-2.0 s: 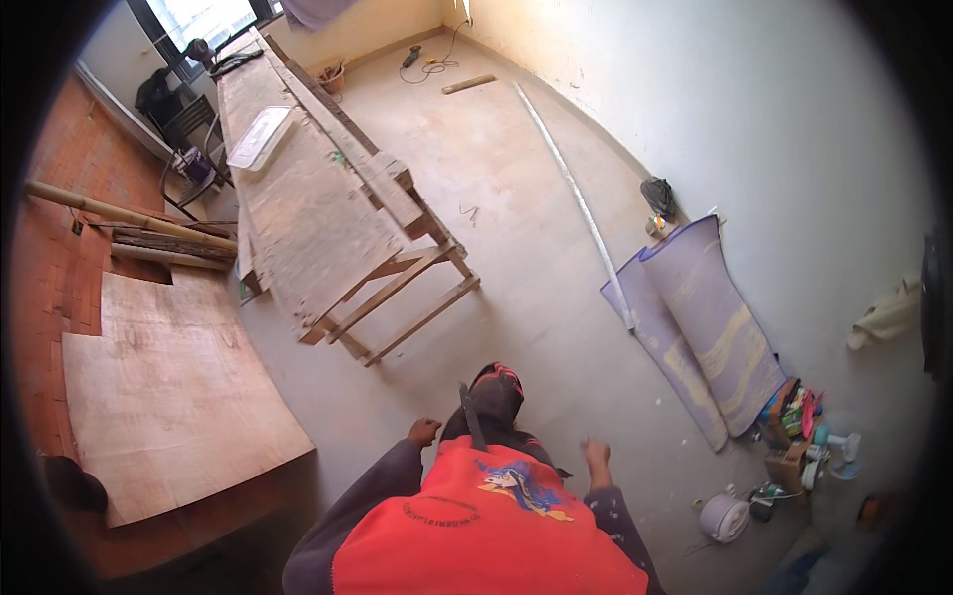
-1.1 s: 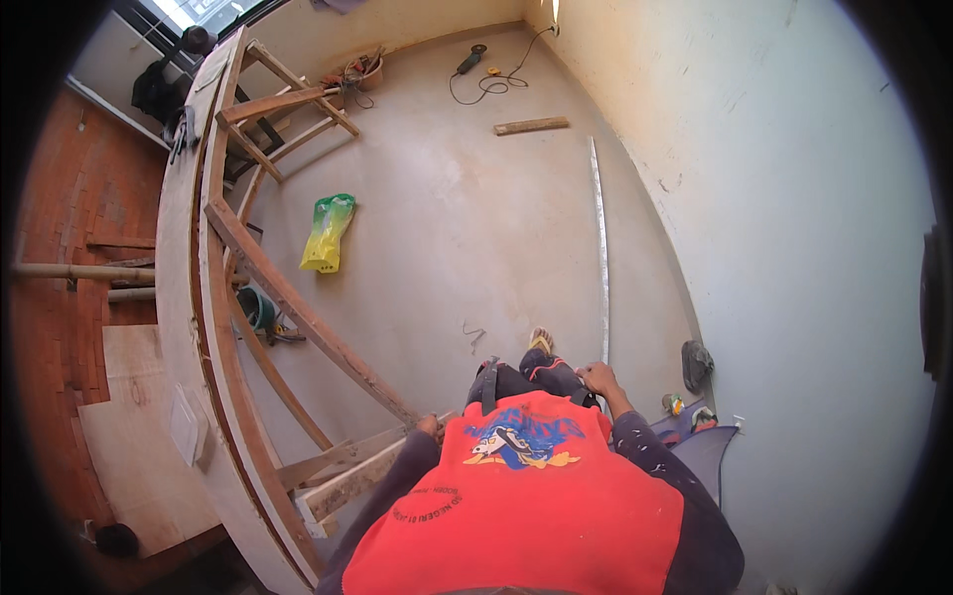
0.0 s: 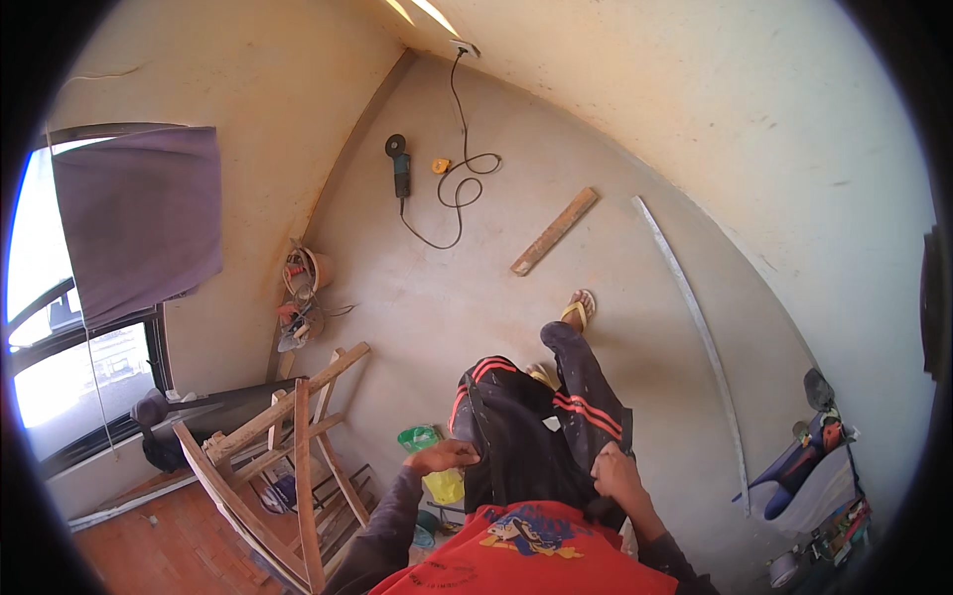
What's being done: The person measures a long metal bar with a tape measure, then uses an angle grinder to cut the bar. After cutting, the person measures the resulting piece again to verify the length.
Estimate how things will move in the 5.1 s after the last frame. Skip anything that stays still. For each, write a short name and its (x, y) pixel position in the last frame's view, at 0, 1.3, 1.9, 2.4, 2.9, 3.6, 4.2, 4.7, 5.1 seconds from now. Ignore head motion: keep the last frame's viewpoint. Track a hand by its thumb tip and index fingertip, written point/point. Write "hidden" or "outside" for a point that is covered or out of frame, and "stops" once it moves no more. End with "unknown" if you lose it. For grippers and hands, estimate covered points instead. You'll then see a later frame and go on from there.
long silver metal bar: (706, 335) (644, 264) (644, 300) (646, 301) (632, 283) (608, 264) stops
yellow tape measure: (441, 165) (429, 160) (531, 212) (556, 221) (549, 223) (534, 250) (519, 241) (494, 173) (516, 168)
left hand: (474, 457)/(474, 462) (426, 168)/(423, 150) (533, 200)/(541, 210) (549, 228)/(560, 215) (547, 233)/(556, 216) (533, 265)/(544, 245) (518, 250)/(529, 242) (490, 174)/(493, 170) (517, 168)/(516, 166)
right hand: (598, 481)/(597, 474) (643, 276)/(651, 261) (673, 335)/(685, 344) (680, 326)/(676, 332) (655, 328)/(668, 332) (539, 257)/(544, 253) (552, 265)/(555, 265) (656, 354)/(657, 350) (666, 352)/(668, 351)

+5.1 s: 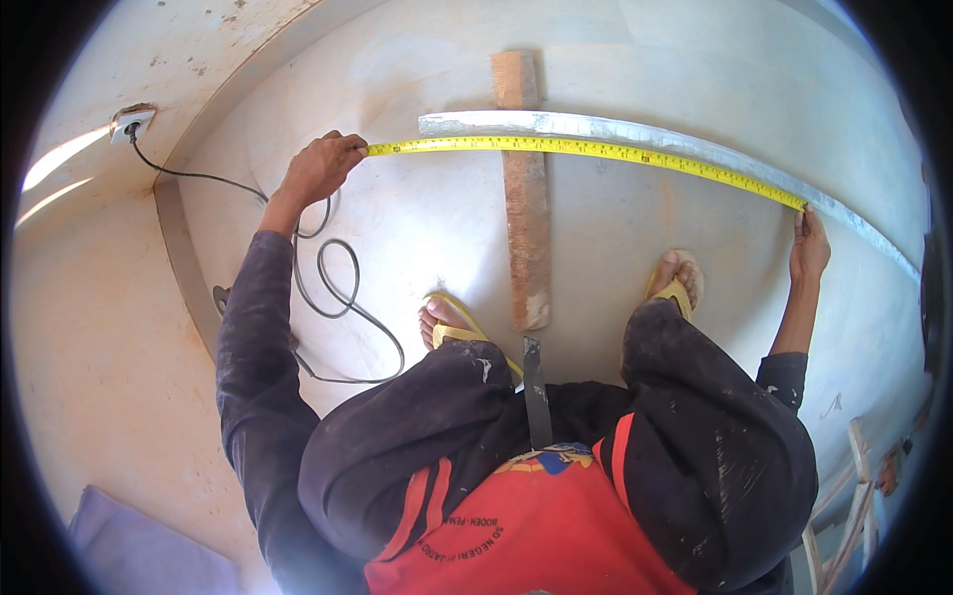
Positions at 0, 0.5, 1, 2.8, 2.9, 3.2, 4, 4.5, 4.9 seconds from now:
yellow tape measure: (351, 152) (368, 138) (372, 134) (383, 124) (383, 124) (385, 127) (384, 138) (383, 141) (382, 148)
left hand: (359, 150)/(360, 150) (375, 137)/(371, 136) (378, 130)/(379, 131) (401, 122)/(394, 125) (401, 123)/(394, 125) (400, 126)/(387, 128) (403, 133)/(390, 136) (408, 135)/(393, 140) (406, 139)/(391, 143)
right hand: (811, 210)/(806, 204) (811, 201)/(811, 199) (811, 200)/(812, 197) (815, 198)/(815, 195) (815, 198)/(815, 195) (814, 195)/(814, 194) (819, 203)/(820, 204) (821, 209)/(821, 210) (821, 213)/(823, 215)

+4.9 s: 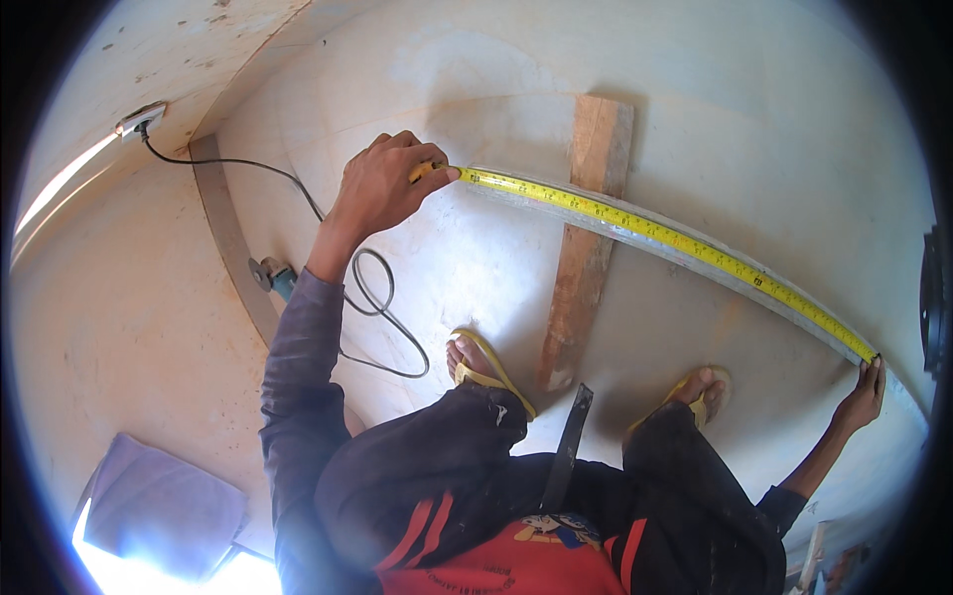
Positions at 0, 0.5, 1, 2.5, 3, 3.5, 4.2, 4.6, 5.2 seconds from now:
yellow tape measure: (423, 171) (417, 181) (412, 186) (528, 152) (518, 157) (519, 159) (532, 165) (413, 167) (525, 167)
left hand: (451, 173)/(433, 168) (446, 178)/(431, 173) (448, 179)/(430, 173) (420, 167)/(406, 167) stops

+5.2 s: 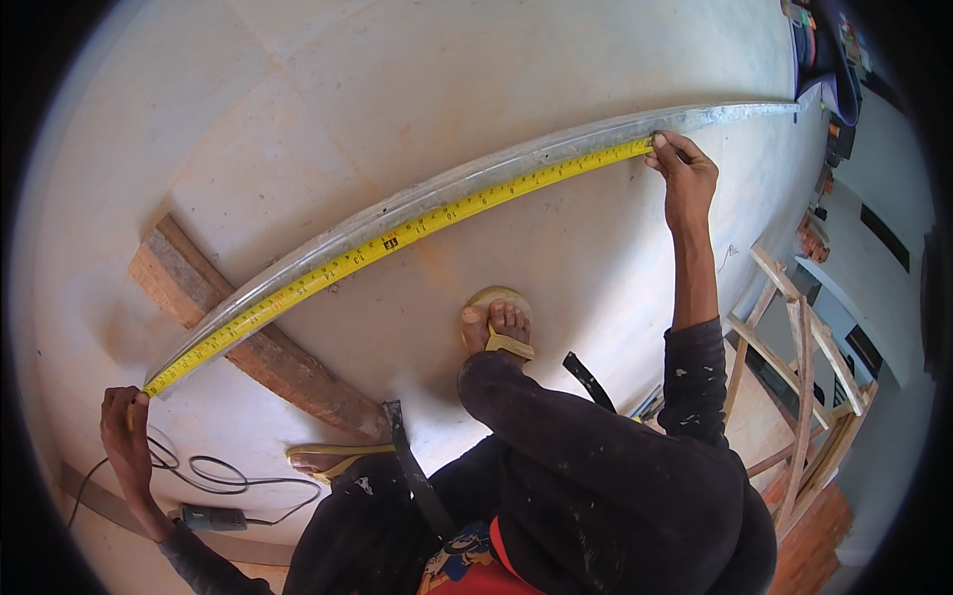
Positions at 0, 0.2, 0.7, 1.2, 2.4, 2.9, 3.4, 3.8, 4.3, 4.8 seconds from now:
yellow tape measure: (134, 406) (138, 412) (138, 410) (141, 412) (150, 418) (150, 415) (148, 420) (144, 422) (145, 419) (190, 522)
left hand: (137, 397)/(134, 402) (137, 396)/(136, 402) (134, 396)/(134, 400) (135, 395)/(133, 398) (132, 392)/(131, 391) (132, 390)/(131, 390) (133, 391)/(132, 391) (133, 391)/(133, 394) (135, 388)/(134, 389) (164, 450)/(153, 437)
right hand: (656, 136)/(655, 132) (657, 115)/(656, 112) (656, 135)/(654, 129) (653, 142)/(652, 135) (647, 130)/(647, 123) (650, 134)/(647, 128) (650, 130)/(646, 123) (649, 137)/(646, 131) (641, 147)/(640, 142) (648, 187)/(643, 177)

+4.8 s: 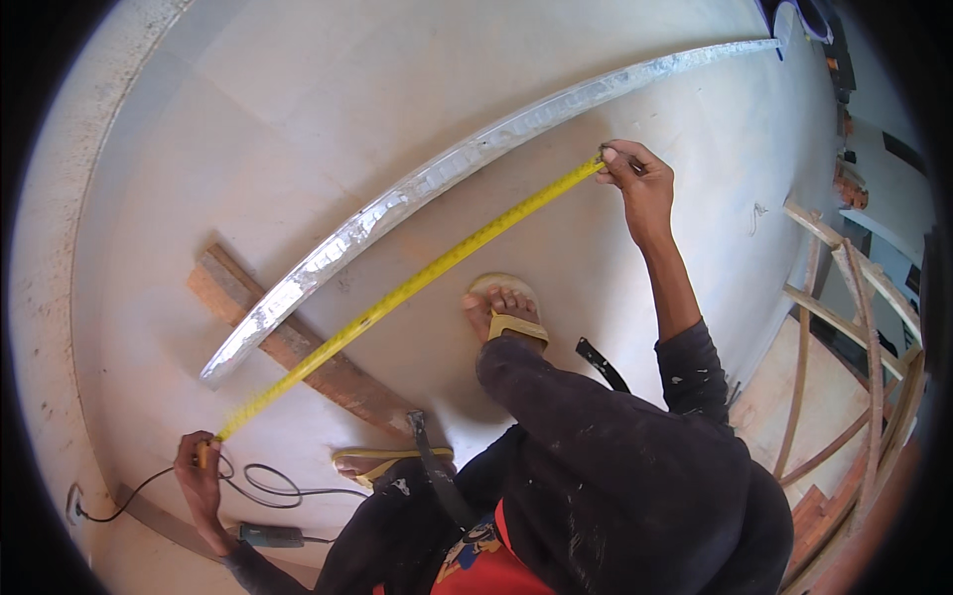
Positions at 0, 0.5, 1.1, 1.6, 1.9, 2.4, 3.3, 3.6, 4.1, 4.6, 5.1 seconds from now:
long silver metal bar: (476, 150) (476, 150) (476, 150) (515, 122) (483, 133) (366, 208) (352, 182) (355, 176) (302, 217) (269, 223) (269, 223)
yellow tape measure: (205, 451) (290, 425) (375, 380) (628, 258) (606, 271) stops
teal angle grinder: (267, 534) (267, 534) (267, 534) (267, 534) (267, 534) (267, 534) (267, 534) (267, 534) (267, 534) (244, 516) (239, 536)
short wooden plank: (298, 348) (298, 348) (298, 348) (298, 348) (298, 348) (298, 348) (298, 348) (313, 371) (265, 374) stops
left hand: (214, 443)/(206, 433) (291, 417)/(261, 384) (357, 382)/(336, 331) (375, 238)/(357, 183) (332, 258)/(314, 227) (213, 400)/(193, 385) (326, 388)/(288, 388) (389, 371)/(335, 369) (321, 408)/(307, 400) (258, 503)/(267, 519) (264, 527)/(259, 522)
right hand: (602, 150)/(599, 144) (311, 398)/(304, 379) (392, 405)/(359, 342) (596, 253)/(606, 211) (617, 217)/(634, 179) (582, 105)/(565, 68) (536, 94)/(513, 66) (538, 85)/(512, 60) (526, 96)/(516, 62) (354, 162)/(314, 144) (250, 479)/(223, 453)

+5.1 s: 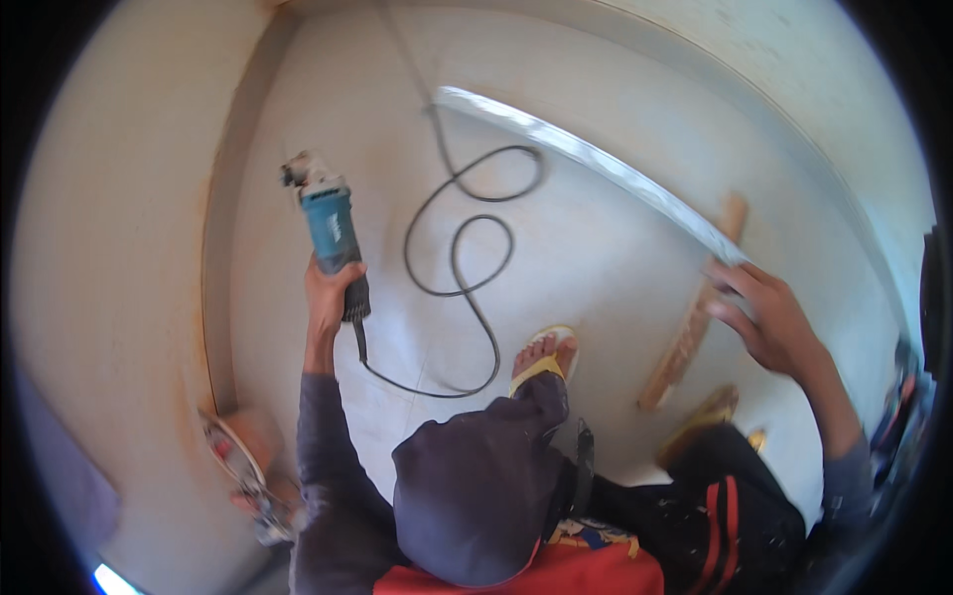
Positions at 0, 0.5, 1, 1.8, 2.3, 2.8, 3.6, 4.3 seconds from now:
long silver metal bar: (633, 181) (633, 181) (633, 181) (633, 181) (633, 181) (633, 181) (633, 181) (738, 251)
teal angle grinder: (331, 231) (670, 278) (813, 374) (781, 388) (776, 380) (786, 384) (841, 365) (842, 379)
left hand: (360, 267)/(345, 255) (608, 352)/(606, 281) (709, 410)/(730, 344) (704, 416)/(718, 356) (704, 426)/(736, 347) (710, 419)/(729, 358) (730, 394)/(754, 334) (668, 227)/(672, 202)
right hand: (718, 304)/(712, 270) (675, 278)/(630, 235) (786, 380)/(782, 317) (766, 398)/(758, 340) (759, 386)/(748, 346) (771, 405)/(762, 346) (795, 372)/(803, 338) (801, 402)/(817, 386)

